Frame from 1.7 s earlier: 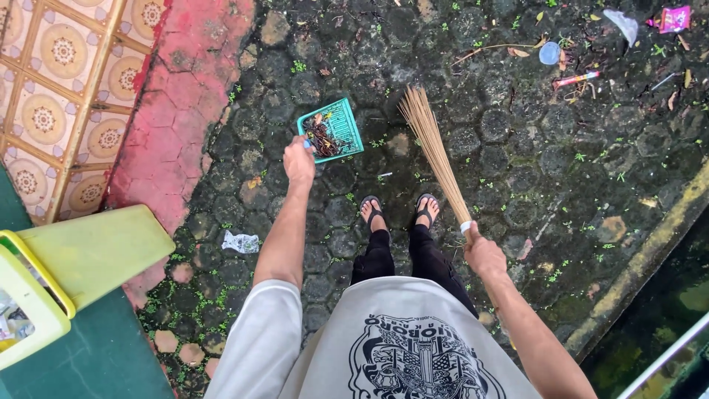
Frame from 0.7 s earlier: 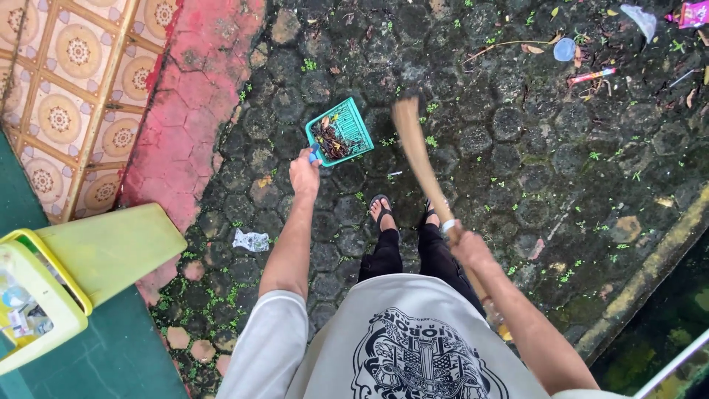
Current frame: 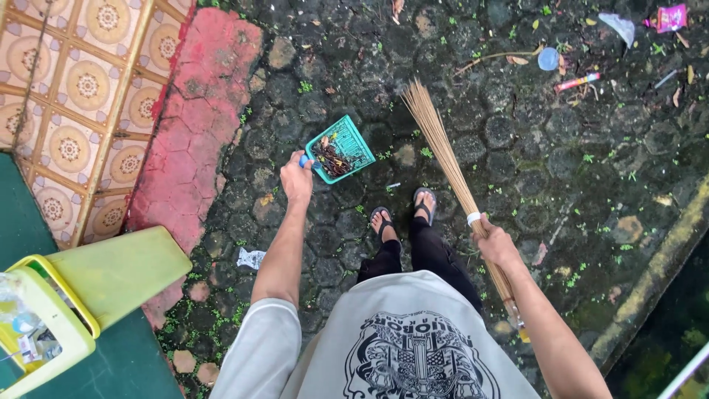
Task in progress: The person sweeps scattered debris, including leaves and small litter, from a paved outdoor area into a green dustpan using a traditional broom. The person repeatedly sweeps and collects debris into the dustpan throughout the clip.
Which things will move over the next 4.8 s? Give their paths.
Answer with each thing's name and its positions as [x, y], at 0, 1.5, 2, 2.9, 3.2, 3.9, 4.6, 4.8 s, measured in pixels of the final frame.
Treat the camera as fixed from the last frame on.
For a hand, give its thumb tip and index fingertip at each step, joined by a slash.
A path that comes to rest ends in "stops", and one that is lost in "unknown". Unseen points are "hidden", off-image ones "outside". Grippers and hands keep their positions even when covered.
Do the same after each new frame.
green dustpan with blue handle: [339, 150] [249, 95] [253, 94] [241, 97] [237, 98] [238, 104] stops
traditional stick broom: [456, 183] [344, 116] [325, 138] [319, 152] [340, 135] [317, 147] [295, 156] [318, 148]
left hand: [310, 161]/[304, 153] [226, 126]/[221, 99] [230, 116]/[227, 98] [231, 120]/[233, 109] [212, 129]/[212, 118] [215, 130]/[210, 119] [215, 134]/[211, 123] [208, 128]/[205, 119]
right hand: [474, 236]/[480, 219] [361, 160]/[372, 146] [348, 188]/[362, 175] [344, 201]/[351, 186] [359, 187]/[368, 171] [337, 197]/[347, 179] [319, 200]/[327, 185] [340, 201]/[351, 184]

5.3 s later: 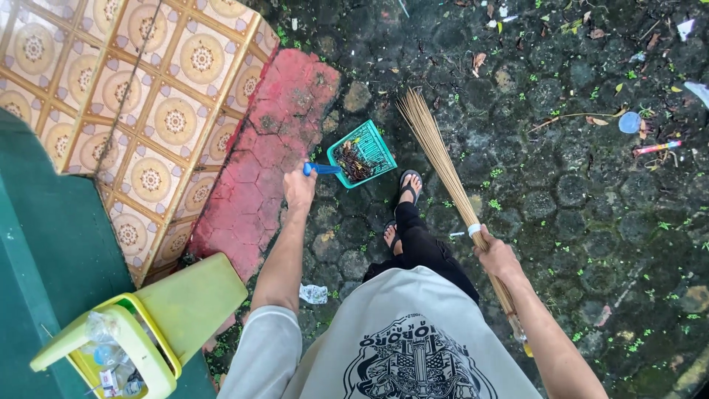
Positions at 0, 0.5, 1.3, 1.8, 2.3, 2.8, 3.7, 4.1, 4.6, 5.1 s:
green dustpan with blue handle: [360, 155] [332, 110] [311, 128] [303, 129] [309, 148] [319, 128] [310, 114] [296, 121] [296, 125] [282, 151]
traditional stick broom: [459, 196] [428, 144] [381, 170] [380, 146] [423, 192] [428, 187] [392, 188] [378, 190] [376, 194] [382, 193]
left hand: [312, 170]/[307, 164] [295, 137]/[292, 128] [272, 132]/[268, 121] [265, 151]/[258, 140] [272, 159]/[265, 150] [277, 143]/[275, 132] [271, 131]/[268, 118] [274, 143]/[273, 133] [264, 139]/[263, 129] [244, 163]/[240, 158]
right hand: [476, 250]/[483, 230] [443, 191]/[446, 171] [391, 221]/[397, 205] [394, 196]/[398, 177] [445, 248]/[449, 230] [429, 241]/[439, 223] [389, 247]/[403, 233] [380, 254]/[388, 243] [376, 252]/[389, 237] [381, 241]/[392, 223]

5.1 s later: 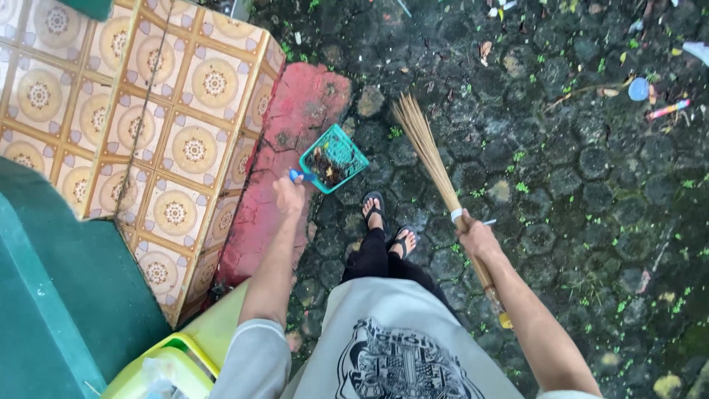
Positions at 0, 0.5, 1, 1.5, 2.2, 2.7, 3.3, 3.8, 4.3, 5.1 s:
green dustpan with blue handle: [333, 160] [330, 174] [316, 173] [313, 172] [304, 165] [307, 169] [339, 222] [348, 265] [346, 281] [353, 324]
traditional stick broom: [445, 186] [390, 247] [416, 225] [412, 228] [369, 248] [408, 210] [425, 232] [413, 221] [431, 271] [462, 313]
left hand: [298, 177]/[291, 173] [302, 196]/[297, 191] [282, 194]/[278, 189] [286, 188]/[284, 178] [288, 181]/[285, 173] [273, 204]/[271, 196] [310, 271]/[300, 268] [326, 308]/[315, 305] [323, 320]/[312, 317] [332, 343]/[323, 336]
right hand: [455, 234]/[459, 215] [421, 299]/[422, 280] [433, 282]/[434, 267] [422, 288]/[429, 266] [385, 297]/[389, 277] [421, 266]/[425, 243] [464, 264]/[457, 247] [448, 248]/[441, 233] [475, 315]/[466, 291] [500, 366]/[498, 338]

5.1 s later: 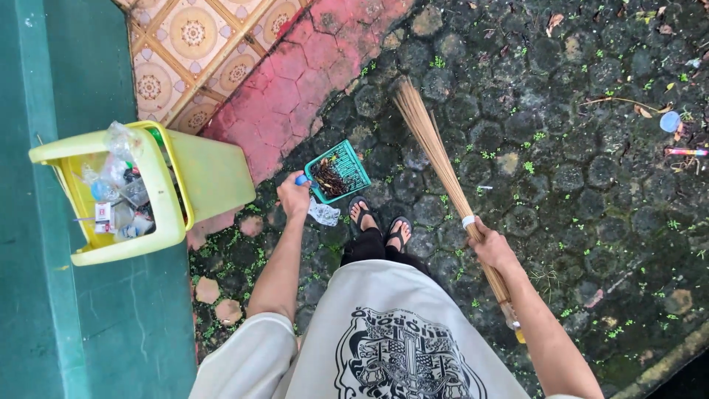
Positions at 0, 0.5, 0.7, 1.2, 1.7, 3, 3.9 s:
green dustpan with blue handle: [337, 173] [331, 147] [325, 139] [320, 136] [310, 156] [313, 159] [428, 48]
traditional stick broom: [452, 186] [450, 186] [440, 184] [414, 216] [400, 199] [397, 221] [497, 104]
left hand: [309, 181]/[303, 172] [295, 162]/[292, 151] [296, 160]/[295, 149] [290, 165]/[287, 154] [285, 175]/[281, 166] [289, 164]/[281, 158] [380, 36]/[370, 29]
right hand: [469, 241]/[475, 223] [458, 237]/[466, 220] [447, 235]/[454, 218] [423, 275]/[432, 255] [415, 253]/[417, 236] [413, 283]/[419, 262] [497, 162]/[507, 144]

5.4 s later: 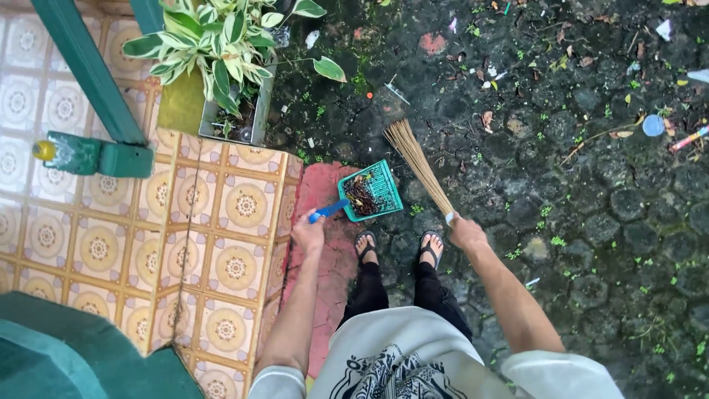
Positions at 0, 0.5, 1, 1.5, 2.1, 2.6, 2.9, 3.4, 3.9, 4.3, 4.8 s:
green dustpan with blue handle: [369, 192] [344, 193] [344, 192] [369, 165] [372, 143] [371, 145] [360, 154] [354, 155] [350, 159] [340, 153] [341, 156]
traditional stick broom: [434, 191] [425, 221] [451, 236] [465, 227] [427, 231] [444, 230] [447, 229] [404, 245] [438, 221] [410, 227] [401, 231]
left hand: [323, 215]/[313, 208] [302, 203]/[293, 195] [308, 201]/[301, 191] [328, 165]/[323, 154] [351, 159]/[355, 135] [342, 162]/[342, 152] [317, 156]/[315, 145] [340, 168]/[338, 156] [310, 160]/[311, 151] [316, 170]/[316, 160] [318, 167]/[317, 159]
right hand: [451, 236]/[454, 213] [438, 275]/[444, 252] [459, 293]/[468, 271] [464, 282]/[475, 264] [424, 284]/[433, 268] [435, 286]/[449, 269] [441, 284]/[454, 267] [411, 304]/[421, 285] [435, 276]/[446, 258] [408, 276]/[418, 260] [406, 291]/[415, 272]

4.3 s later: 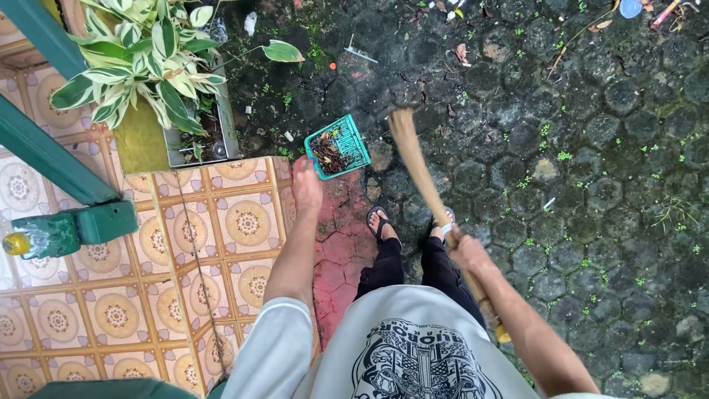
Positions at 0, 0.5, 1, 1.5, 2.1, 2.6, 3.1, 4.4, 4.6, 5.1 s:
green dustpan with blue handle: [337, 147] [337, 149] [345, 160] [348, 177] [335, 196] [324, 191] [320, 194] [325, 194] [323, 192] [340, 200]
traditional stick broom: [433, 199] [428, 209] [425, 232] [452, 241] [438, 247] [399, 271] [389, 275] [387, 267] [393, 273] [426, 262]
left hand: [318, 174]/[315, 163] [317, 169]/[313, 161] [325, 176]/[320, 168] [317, 205]/[313, 196] [296, 213]/[295, 203] [300, 201]/[299, 185] [304, 209]/[299, 194] [310, 212]/[306, 201] [309, 210]/[305, 198] [320, 213]/[315, 200]
right hand: [447, 250]/[451, 230] [454, 268]/[455, 245] [440, 281]/[443, 260] [470, 299]/[476, 276] [450, 301]/[456, 279] [421, 331]/[425, 308] [405, 332]/[406, 306] [405, 323]/[407, 296] [412, 335]/[416, 309] [430, 328]/[441, 302]

